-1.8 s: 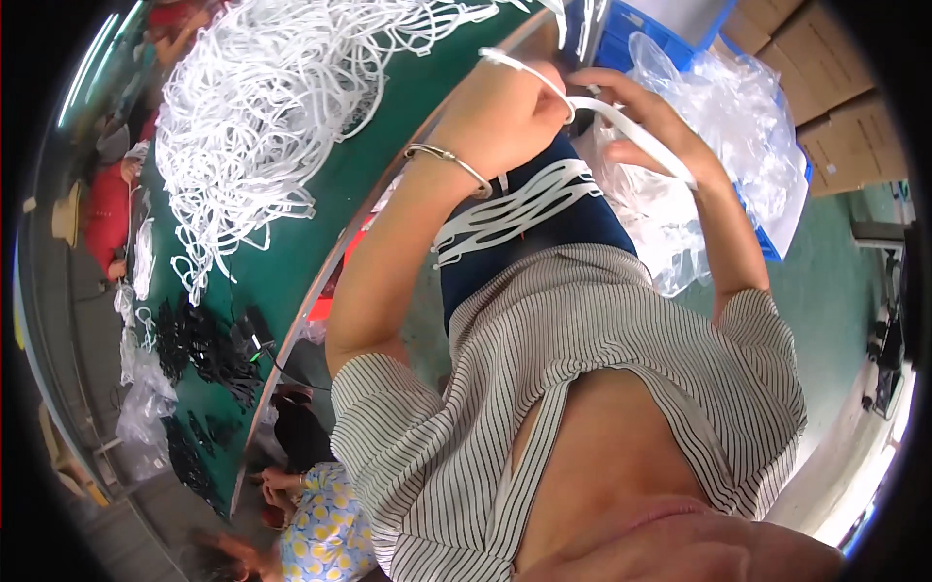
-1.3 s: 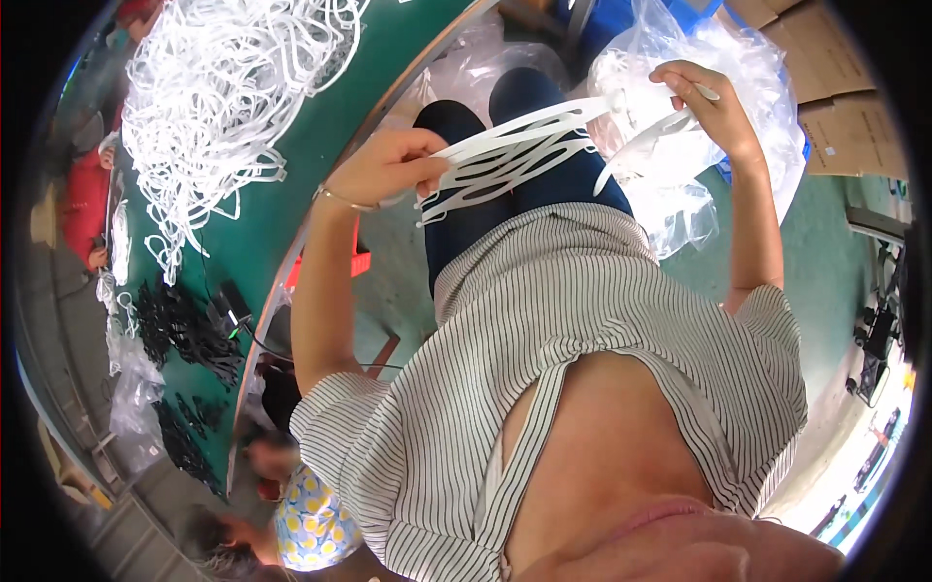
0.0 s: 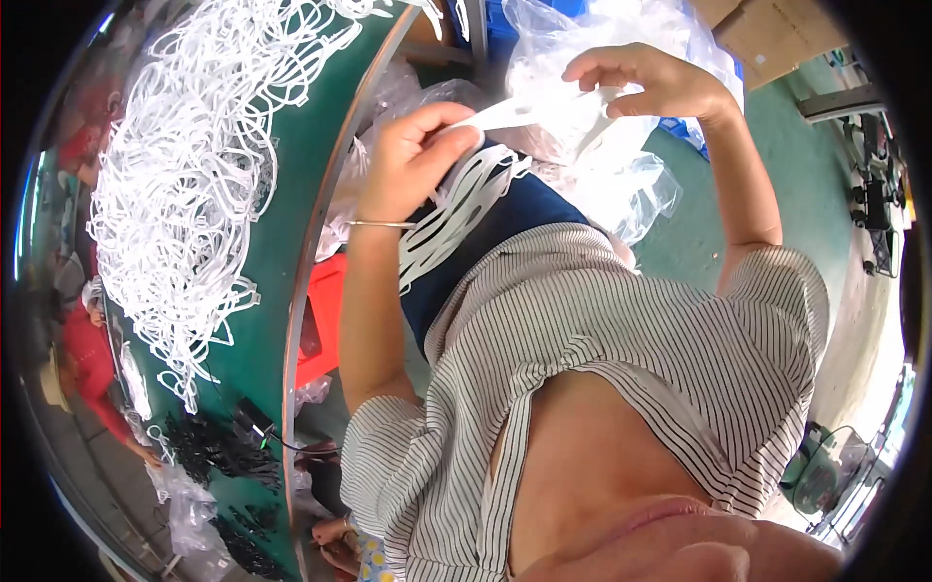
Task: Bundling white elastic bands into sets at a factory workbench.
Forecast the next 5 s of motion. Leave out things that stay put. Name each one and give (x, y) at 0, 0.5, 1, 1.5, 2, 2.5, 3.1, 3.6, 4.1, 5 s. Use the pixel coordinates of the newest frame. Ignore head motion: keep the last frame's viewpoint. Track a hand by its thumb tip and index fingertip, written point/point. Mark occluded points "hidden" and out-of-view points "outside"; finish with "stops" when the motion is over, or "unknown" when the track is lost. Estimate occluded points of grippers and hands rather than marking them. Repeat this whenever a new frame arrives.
white elastic band: (532, 111) (483, 116) (516, 72) (461, 98) (427, 203) (445, 218) hidden hidden hidden hidden
white elastic band: hidden hidden hidden hidden hidden hidden outside (364, 35) (404, 122) (451, 204)
left hand: (473, 133)/(474, 124) (390, 169)/(396, 158) (516, 135)/(475, 74) (433, 91)/(441, 70) (360, 265)/(365, 269) (380, 288)/(373, 285) (391, 159)/(387, 147) (372, 49)/(384, 46) (394, 238)/(405, 238) (395, 249)/(387, 238)
right hand: (613, 113)/(574, 75) (628, 92)/(605, 61) (548, 41)/(496, 34) (451, 109)/(438, 85) (507, 139)/(511, 143) (493, 116)/(487, 109) outside (411, 85)/(407, 97) (419, 10)/(403, 13) outside

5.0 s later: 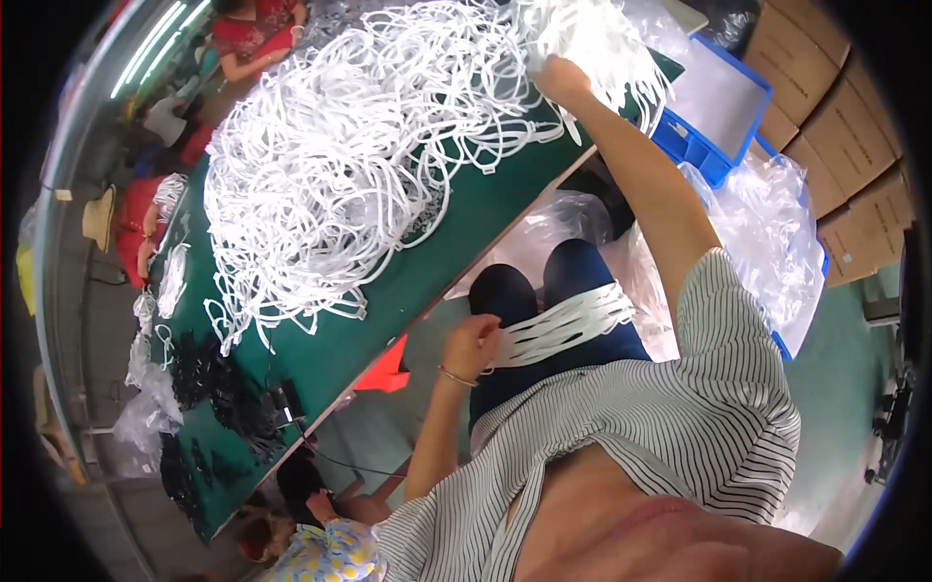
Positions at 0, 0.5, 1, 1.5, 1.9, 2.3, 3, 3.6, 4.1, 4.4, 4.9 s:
white elastic band: hidden (588, 80) (613, 137) (615, 173) (617, 289) (552, 322) (548, 326) hidden hidden hidden hidden
white elastic band: hidden hidden hidden hidden hidden hidden (643, 114) (642, 183) (582, 310) (555, 322) (556, 321)
left hand: (498, 334)/(494, 321) (552, 238)/(556, 230) (607, 165)/(613, 158) (571, 194)/(587, 208) (545, 243)/(535, 212) (462, 357)/(460, 341) (453, 362)/(453, 356) (629, 239)/(637, 229) (521, 355)/(525, 361) (469, 352)/(468, 354) (480, 343)/(480, 336)
right hand: (541, 76)/(552, 74) (590, 98)/(594, 109) (613, 218)/(608, 221) (617, 222)/(606, 229) (695, 342)/(689, 346) (633, 290)/(634, 291) (631, 131)/(634, 129) (649, 229)/(636, 216) (641, 241)/(634, 236) (634, 267)/(628, 267) (574, 109)/(585, 100)

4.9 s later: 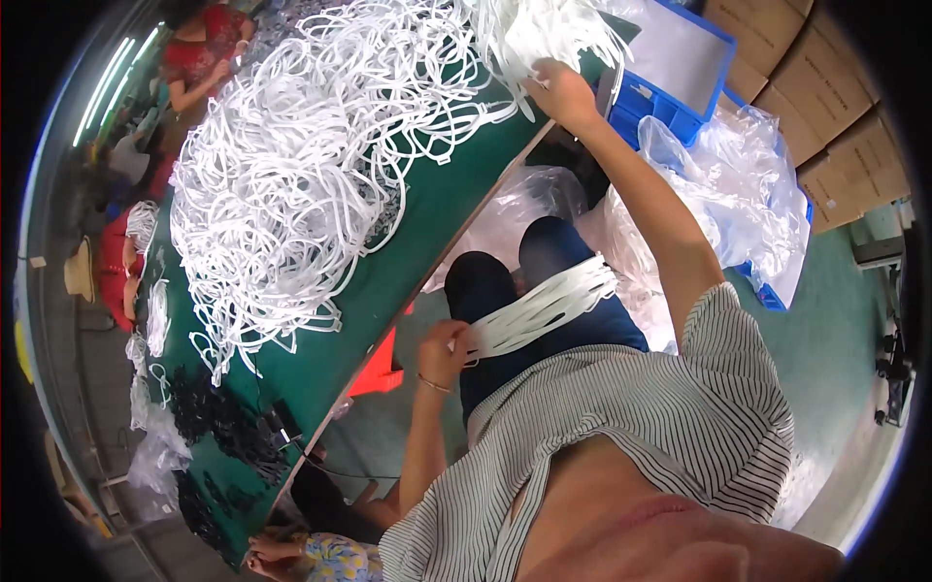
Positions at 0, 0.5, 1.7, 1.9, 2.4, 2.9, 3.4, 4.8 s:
white elastic band: hidden (571, 80) (525, 253) (538, 301) (531, 306) hidden hidden hidden
white elastic band: hidden hidden hidden hidden hidden (532, 47) (573, 109) (535, 299)
left hand: (463, 334)/(463, 328) (534, 219)/(541, 210) (472, 322)/(466, 289) (467, 343)/(466, 340) (450, 354)/(448, 350) (485, 319)/(482, 305) (560, 154)/(561, 144) (452, 347)/(453, 353)
right hand: (530, 84)/(542, 73) (570, 98)/(559, 96) (610, 193)/(606, 188) (616, 257)/(615, 258) (558, 128)/(557, 123) (521, 48)/(523, 49) (598, 158)/(589, 158) (626, 260)/(621, 255)

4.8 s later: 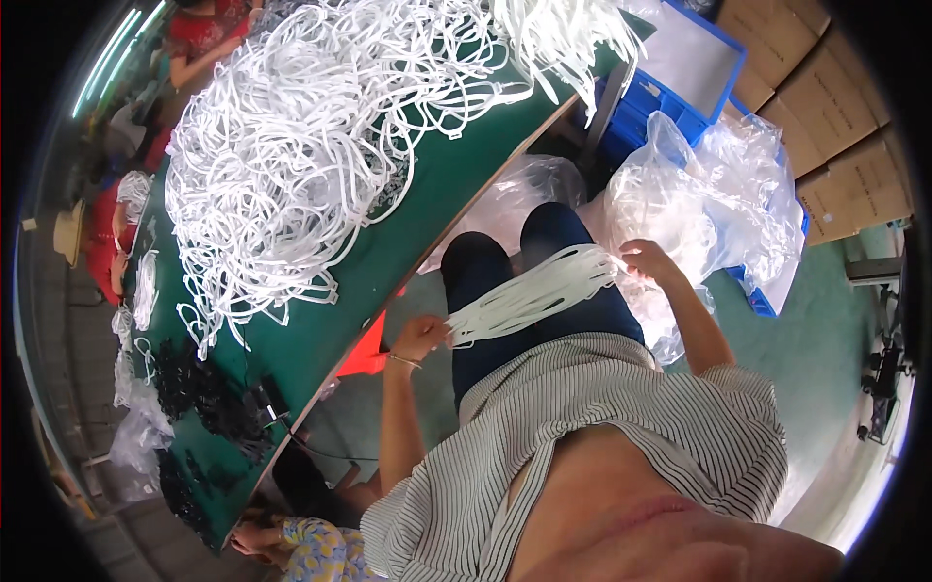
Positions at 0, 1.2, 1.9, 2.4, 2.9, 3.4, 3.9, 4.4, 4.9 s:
white elastic band: hidden (589, 101) (566, 208) (527, 276) (525, 278) hidden hidden hidden hidden
white elastic band: hidden hidden hidden hidden hidden hidden (590, 60) (591, 182) (527, 259)
left hand: (447, 327)/(448, 334) (579, 192)/(563, 173) (518, 285)/(527, 277) (435, 312)/(438, 318) (426, 321)/(421, 310) (452, 322)/(452, 313) (549, 182)/(545, 163) (573, 277)/(581, 286) (445, 302)/(448, 308)
right hand: (625, 251)/(621, 246) (604, 169)/(596, 167) (593, 173)/(583, 162) (610, 240)/(604, 231) (597, 188)/(590, 184) outside (584, 44)/(576, 45) (595, 109)/(575, 103) (600, 215)/(593, 218)

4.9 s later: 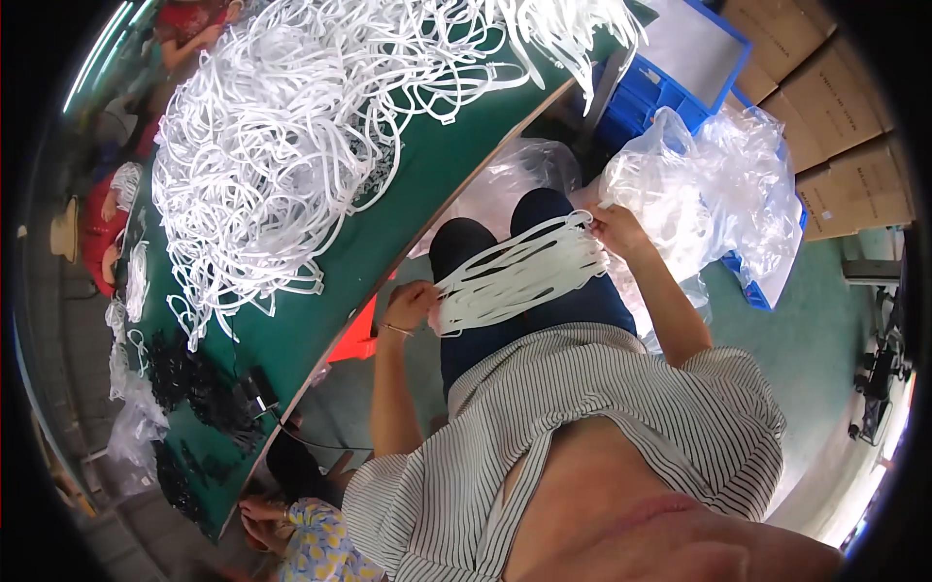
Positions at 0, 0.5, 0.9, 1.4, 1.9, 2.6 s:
white elastic band: hidden (492, 82) (486, 83) (496, 91) (528, 138) (574, 167)
left hand: (433, 292)/(436, 297) (424, 293)/(422, 290) (474, 265)/(473, 253) (453, 106)/(450, 77) (440, 100)/(439, 69) (447, 96)/(437, 72)
right hand: (591, 203)/(584, 206) (610, 208)/(611, 202) (516, 93)/(513, 79) (549, 136)/(549, 134) (632, 219)/(627, 219) (671, 278)/(668, 277)

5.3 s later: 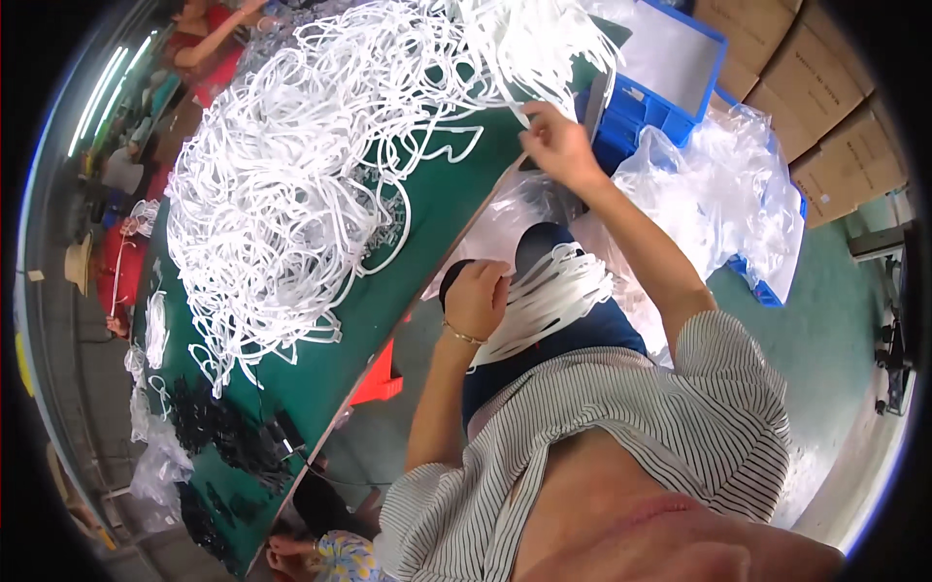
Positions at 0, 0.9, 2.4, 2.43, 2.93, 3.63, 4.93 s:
white elastic band: hidden hidden (578, 73) (578, 72) (639, 71) (617, 160) (590, 239)
left hand: (505, 279)/(507, 269) (521, 300)/(522, 294) (550, 104)/(545, 66) (552, 99)/(547, 63) (482, 84)/(473, 84) (528, 109)/(530, 88) (575, 176)/(578, 168)
right hand: (533, 131)/(533, 108) (516, 12)/(507, 5) (603, 82)/(593, 72) (605, 83)/(595, 74) (694, 103)/(689, 90) (687, 215)/(689, 201) (599, 263)/(593, 235)

